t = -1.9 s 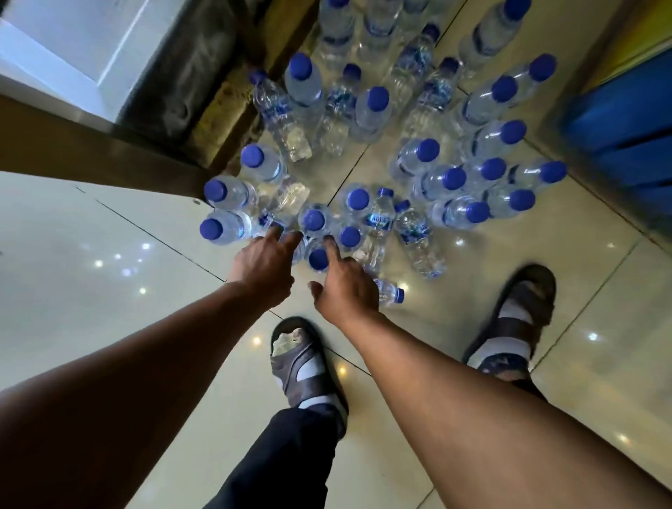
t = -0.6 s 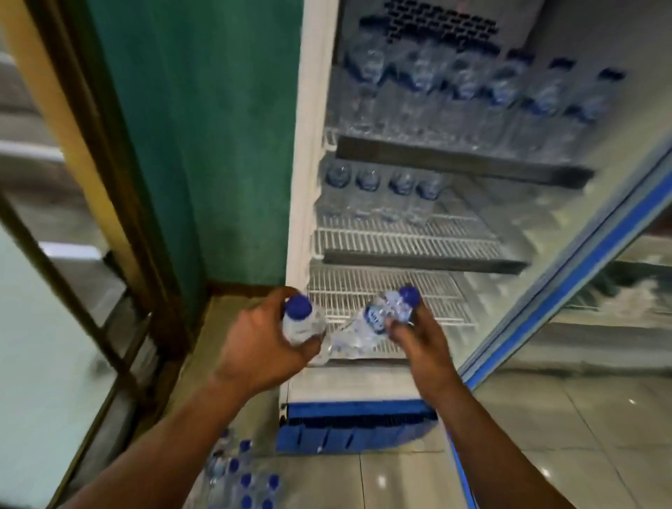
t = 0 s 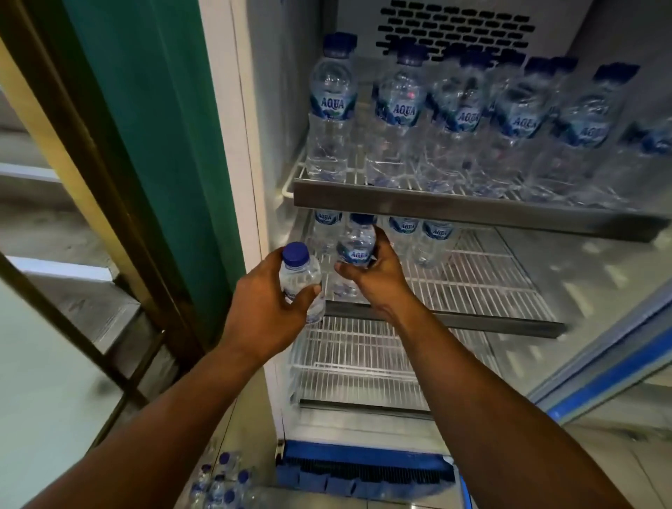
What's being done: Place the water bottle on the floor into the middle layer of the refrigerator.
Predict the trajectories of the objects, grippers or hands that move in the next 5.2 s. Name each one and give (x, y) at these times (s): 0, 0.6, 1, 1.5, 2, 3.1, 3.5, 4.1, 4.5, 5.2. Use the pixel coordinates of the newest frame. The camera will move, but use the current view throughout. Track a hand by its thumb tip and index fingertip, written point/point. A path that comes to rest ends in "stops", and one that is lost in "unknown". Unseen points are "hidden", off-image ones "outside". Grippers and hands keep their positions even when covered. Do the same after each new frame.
small blue-capped water bottle: (355, 255) (329, 251) stops
small blue-capped water bottle: (301, 281) (302, 276) (309, 281) (335, 274) (386, 262) (371, 257) stops
left hand: (320, 288)/(302, 249) (320, 283)/(301, 246) (328, 287)/(309, 249) (354, 274)/(331, 236) (367, 277)/(348, 254) (331, 322)/(331, 301) (309, 347)/(313, 322) outside outside outside
right hand: (337, 269)/(357, 230) (321, 278)/(335, 243) (317, 279)/(333, 246) (359, 286)/(363, 248) (377, 284)/(389, 252) (356, 291)/(376, 263) (365, 297)/(386, 271) outside outside outside

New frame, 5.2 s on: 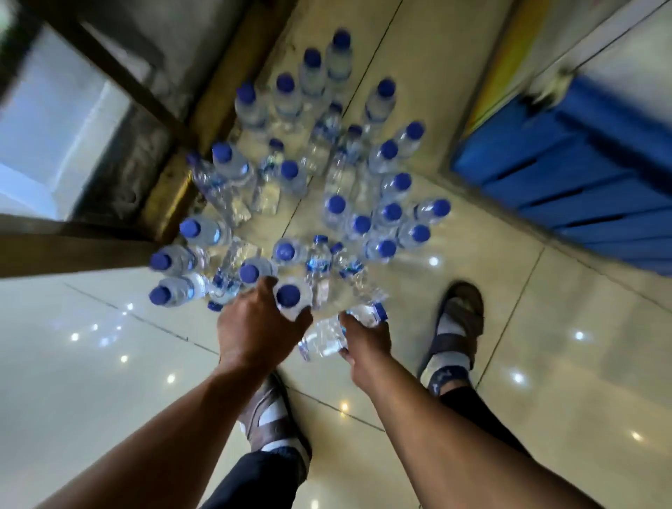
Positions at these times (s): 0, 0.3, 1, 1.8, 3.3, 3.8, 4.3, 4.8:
small blue-capped water bottle: (338, 332) (606, 319) hidden hidden hidden hidden hidden hidden
small blue-capped water bottle: (292, 298) (533, 283) hidden hidden hidden hidden hidden hidden
left hand: (311, 304)/(278, 279) (605, 361)/(504, 172) unknown
right hand: (341, 309)/(361, 308) (620, 296)/(623, 217) unknown

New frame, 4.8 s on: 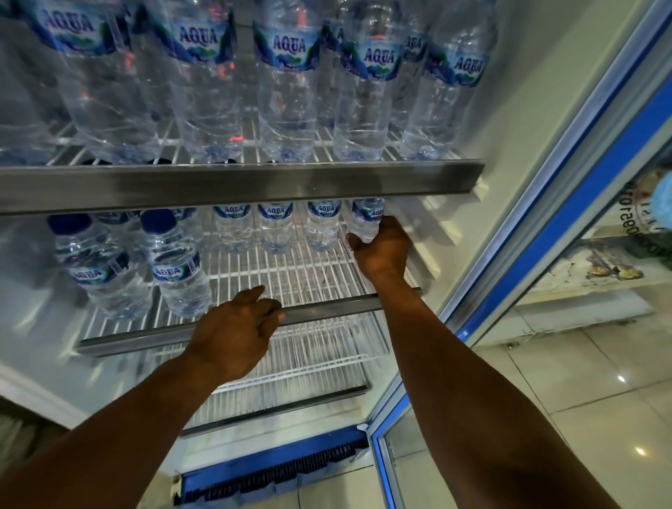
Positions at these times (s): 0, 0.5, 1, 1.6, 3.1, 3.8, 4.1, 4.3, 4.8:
small blue-capped water bottle: hidden hidden hidden hidden outside outside (217, 305) (216, 276) (219, 267)
small blue-capped water bottle: hidden hidden hidden hidden outside outside outside (22, 437) (93, 389)
left hand: (281, 313)/(280, 307) (287, 330)/(276, 297) (266, 360)/(269, 309) outside outside outside (125, 432)/(63, 370) (144, 393)/(78, 338) (180, 369)/(124, 309)
right hand: (351, 234)/(371, 228) (347, 232)/(375, 215) (349, 243)/(372, 228) outside outside (199, 409)/(225, 350) (241, 308)/(261, 263) (235, 295)/(253, 253) (232, 294)/(252, 258)

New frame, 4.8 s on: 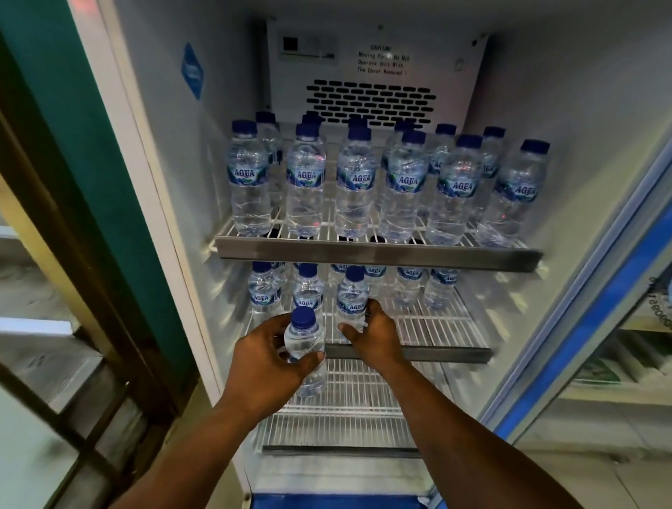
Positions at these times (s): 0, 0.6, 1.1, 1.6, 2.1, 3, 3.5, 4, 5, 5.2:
small blue-capped water bottle: (304, 348) (354, 331) (395, 307) (392, 299) stops
left hand: (325, 359)/(306, 316) (376, 340)/(355, 311) (346, 331)/(338, 295) (366, 308)/(343, 270) (358, 303)/(340, 271) (276, 380)/(279, 361) outside outside outside outside
right hand: (341, 326)/(356, 303) (330, 375)/(350, 321) (376, 325)/(398, 301) (371, 313)/(403, 290) (371, 320)/(396, 299) (326, 415)/(325, 404) outside outside outside outside

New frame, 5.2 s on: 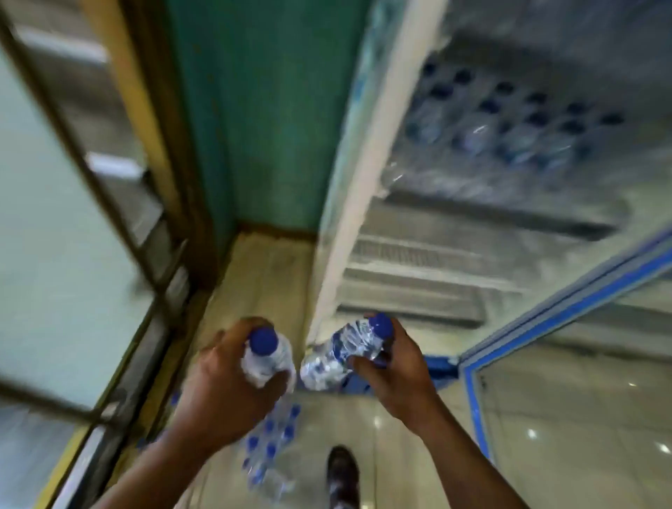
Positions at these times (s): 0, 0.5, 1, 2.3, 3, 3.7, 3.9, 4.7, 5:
small blue-capped water bottle: (344, 352) (592, 220) (592, 172) (569, 171) (567, 173) (654, 137) (654, 137) (603, 162) (603, 159)
small blue-capped water bottle: (268, 360) (555, 201) (572, 187) (595, 194) (598, 192) (643, 182) (660, 197) (622, 178) (624, 175)
left hand: (287, 381)/(269, 337) (559, 218)/(546, 174) (574, 208)/(561, 171) (597, 211)/(586, 173) (599, 207)/(587, 167) (665, 183)/(638, 155) (661, 159)/(630, 140) (601, 163)/(590, 133) (603, 161)/(594, 135)
right hand: (350, 363)/(363, 327) (584, 209)/(590, 200) (564, 177)/(606, 163) (550, 193)/(573, 172) (549, 193)/(572, 171) (602, 222)/(622, 192) (625, 217)/(651, 195) (596, 198)/(621, 174) (593, 184)/(629, 173)

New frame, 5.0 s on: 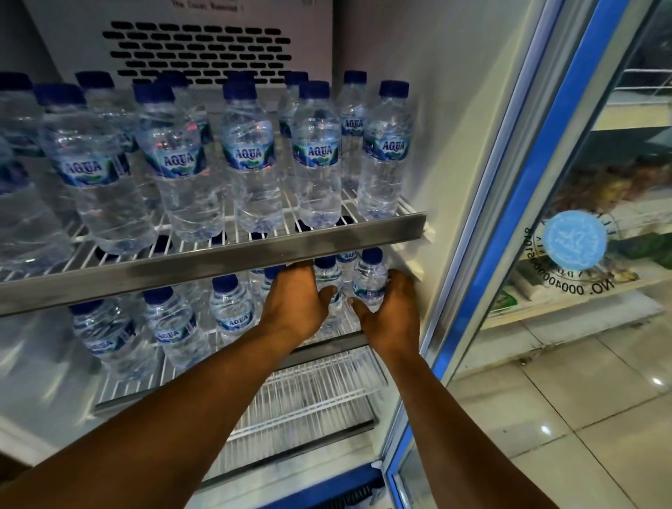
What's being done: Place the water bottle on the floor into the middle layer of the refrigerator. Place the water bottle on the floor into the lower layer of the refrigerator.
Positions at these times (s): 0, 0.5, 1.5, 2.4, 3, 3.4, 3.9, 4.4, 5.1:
small blue-capped water bottle: hidden hidden hidden outside outside outside outside (150, 439) (183, 361)
small blue-capped water bottle: hidden hidden hidden outside outside outside outside (214, 442) (221, 361)
left hand: (334, 283)/(316, 257) (331, 282)/(318, 257) (258, 408)/(259, 369) outside outside outside outside (161, 471)/(130, 442) (182, 383)/(169, 366)
right hand: (349, 298)/(382, 271) (353, 302)/(382, 268) (325, 395)/(328, 369) outside outside outside outside (208, 440)/(225, 407) (208, 370)/(222, 349)

